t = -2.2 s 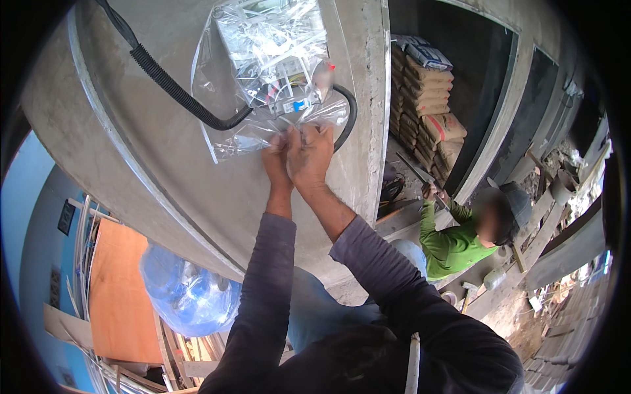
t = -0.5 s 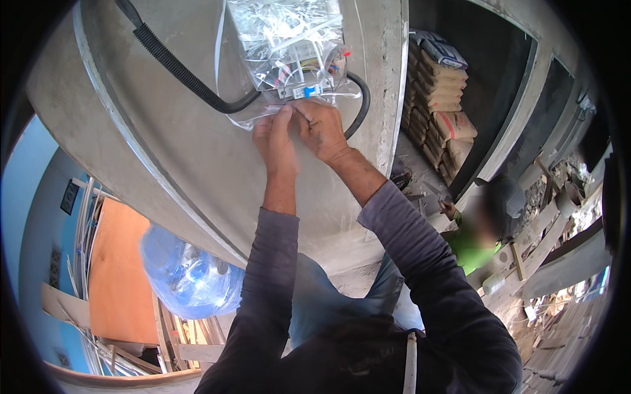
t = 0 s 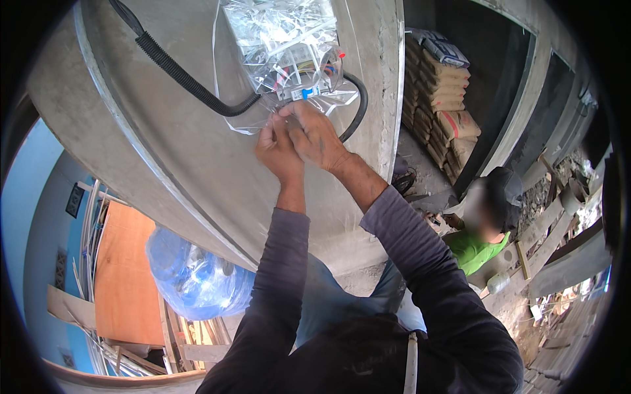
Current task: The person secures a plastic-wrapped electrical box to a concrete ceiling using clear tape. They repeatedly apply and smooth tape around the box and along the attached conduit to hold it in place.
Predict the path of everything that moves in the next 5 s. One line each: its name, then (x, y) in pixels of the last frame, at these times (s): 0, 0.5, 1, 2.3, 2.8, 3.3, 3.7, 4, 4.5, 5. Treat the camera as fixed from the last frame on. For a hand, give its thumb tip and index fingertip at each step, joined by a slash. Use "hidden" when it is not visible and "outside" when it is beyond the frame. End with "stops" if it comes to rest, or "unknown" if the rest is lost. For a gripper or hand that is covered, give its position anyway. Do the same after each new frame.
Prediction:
roll of clear tape: (450, 298) (450, 298) (450, 298) (450, 298) (450, 298) (450, 298) (450, 298) (450, 298) (443, 304) (400, 237)
clear plastic bag cover: (284, 57) (286, 54) (286, 58) (277, 43) (282, 42) (276, 42) (265, 60) (268, 73) (268, 64) (276, 45)
left hand: (277, 115)/(283, 113) (293, 114)/(296, 111) (294, 102)/(302, 101) (274, 97)/(287, 85) (272, 95)/(288, 85) (272, 102)/(283, 94) (258, 102)/(267, 78) (255, 100)/(259, 78) (261, 100)/(266, 78) (294, 113)/(288, 86)
right hand: (294, 128)/(286, 114) (274, 136)/(275, 117) (326, 111)/(322, 110) (319, 211)/(315, 202) (321, 97)/(303, 87) (313, 94)/(301, 85) (345, 202)/(347, 180) (428, 307)/(426, 303) (437, 306)/(442, 303) (430, 243)/(421, 238)

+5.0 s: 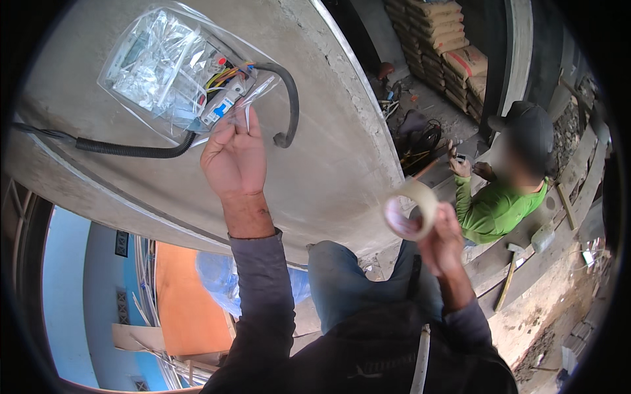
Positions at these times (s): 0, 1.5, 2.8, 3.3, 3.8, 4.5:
roll of clear tape: (410, 211) (247, 106) (250, 106) (261, 118) (255, 126) (259, 121)
clear plastic bag cover: (179, 74) (176, 70) (179, 74) (181, 75) (198, 75) (213, 57)
left hand: (224, 126)/(215, 100) (194, 107)/(227, 102) (195, 108)/(230, 101) (210, 113)/(238, 107) (235, 146)/(244, 133) (257, 133)/(233, 121)
right hand: (442, 216)/(430, 210) (252, 118)/(265, 92) (240, 113)/(241, 100) (261, 120)/(246, 98) (266, 113)/(252, 92) (258, 117)/(254, 100)

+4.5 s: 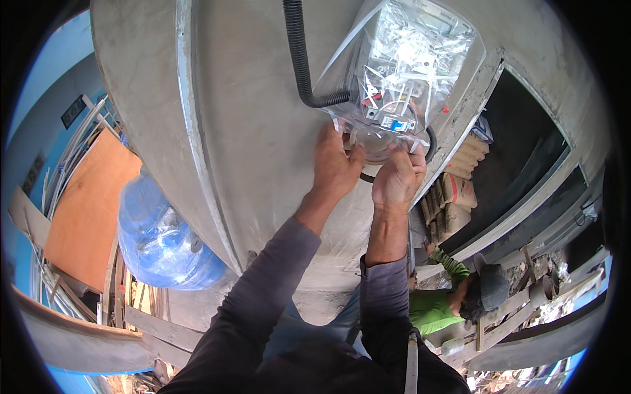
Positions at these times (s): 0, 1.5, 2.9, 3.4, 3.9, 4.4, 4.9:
roll of clear tape: (375, 144) (349, 138) (346, 136) (265, 121) (257, 114) (269, 68) (281, 55)
left hand: (358, 147)/(347, 119) (332, 141)/(324, 115) (328, 138)/(316, 120) (257, 123)/(261, 125) (253, 122)/(265, 118) (256, 75)/(275, 77) (266, 53)/(278, 66)
right hand: (394, 147)/(401, 134) (392, 151)/(408, 131) (385, 130)/(396, 126) (387, 133)/(398, 133) (387, 134)/(395, 128) (396, 133)/(405, 119) (346, 19)/(336, 13)

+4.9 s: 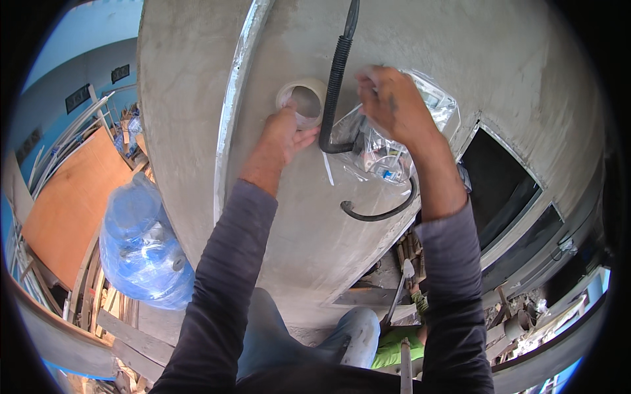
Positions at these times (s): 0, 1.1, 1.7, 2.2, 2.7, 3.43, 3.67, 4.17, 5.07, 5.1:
roll of clear tape: (302, 103) (296, 108) (304, 108) (332, 105) (356, 90) (364, 57) (418, 43) (443, 69) (447, 117) (449, 116)
clear plastic bag cover: (394, 138) (375, 141) (378, 145) (381, 146) (397, 145) (402, 129) (403, 131) (401, 130) (367, 117) (369, 115)
left hand: (292, 100)/(295, 112) (349, 176)/(335, 146) (355, 167)/(343, 156) (353, 166)/(341, 151) (353, 160)/(350, 146) (350, 151)/(352, 147) (350, 153)/(351, 147) (348, 153)/(347, 146) (312, 147)/(312, 135) (313, 147)/(313, 134)
right hand: (364, 90)/(357, 83) (304, 105)/(309, 100) (313, 104)/(317, 96) (339, 98)/(344, 90) (365, 78)/(362, 65) (371, 38)/(360, 33) (414, 24)/(400, 17) (451, 55)/(442, 46) (455, 114)/(456, 92) (456, 114)/(456, 93)

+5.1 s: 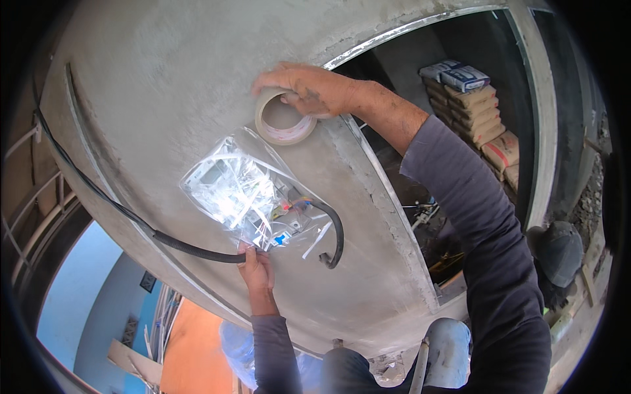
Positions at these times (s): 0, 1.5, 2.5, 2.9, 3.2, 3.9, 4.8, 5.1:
roll of clear tape: (285, 115) (300, 143) (339, 194) stops
clear plastic bag cover: (248, 194) (252, 201) (269, 198) (270, 197) (274, 202) (261, 202) stops
left hand: (251, 245)/(248, 233) (238, 146)/(240, 131) (247, 148)/(256, 136) (256, 168)/(261, 152) (267, 175)/(265, 153) (272, 205)/(257, 148) (278, 202)/(261, 157) (278, 168)/(261, 155)
right hand: (291, 102)/(258, 97) (300, 124)/(284, 100) (349, 187)/(334, 178) (323, 191)/(321, 184) (319, 194)/(312, 186) (340, 188)/(322, 182) (345, 190)/(327, 178) (346, 190)/(328, 179)

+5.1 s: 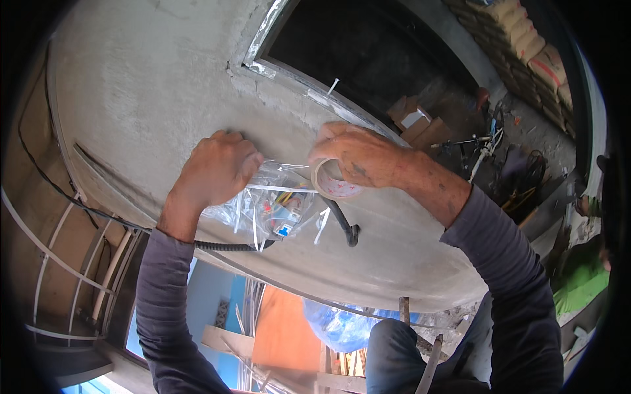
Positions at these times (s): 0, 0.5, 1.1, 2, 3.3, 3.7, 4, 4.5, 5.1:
roll of clear tape: (336, 176) (338, 168) (348, 195) hidden (342, 219) (341, 223) (341, 224) (345, 222) (350, 220)
clear plastic bag cover: (256, 199) (260, 199) (259, 200) (259, 202) (222, 191) (255, 208) (255, 204) (244, 196) (244, 196)
left hand: (262, 167)/(245, 158) (253, 154)/(248, 153) (254, 154)/(248, 151) (255, 155)/(255, 154) (289, 189)/(287, 171) (283, 184)/(243, 155) (268, 190)/(229, 146) (296, 260)/(291, 258) (347, 225)/(342, 225)
right hand: (342, 165)/(318, 159) (345, 167)/(328, 146) (356, 181)/(341, 175) (345, 189)/(346, 184) (348, 213)/(350, 209) (358, 223)/(347, 209) (355, 220)/(350, 208) (350, 225)/(347, 203) (368, 231)/(345, 203)

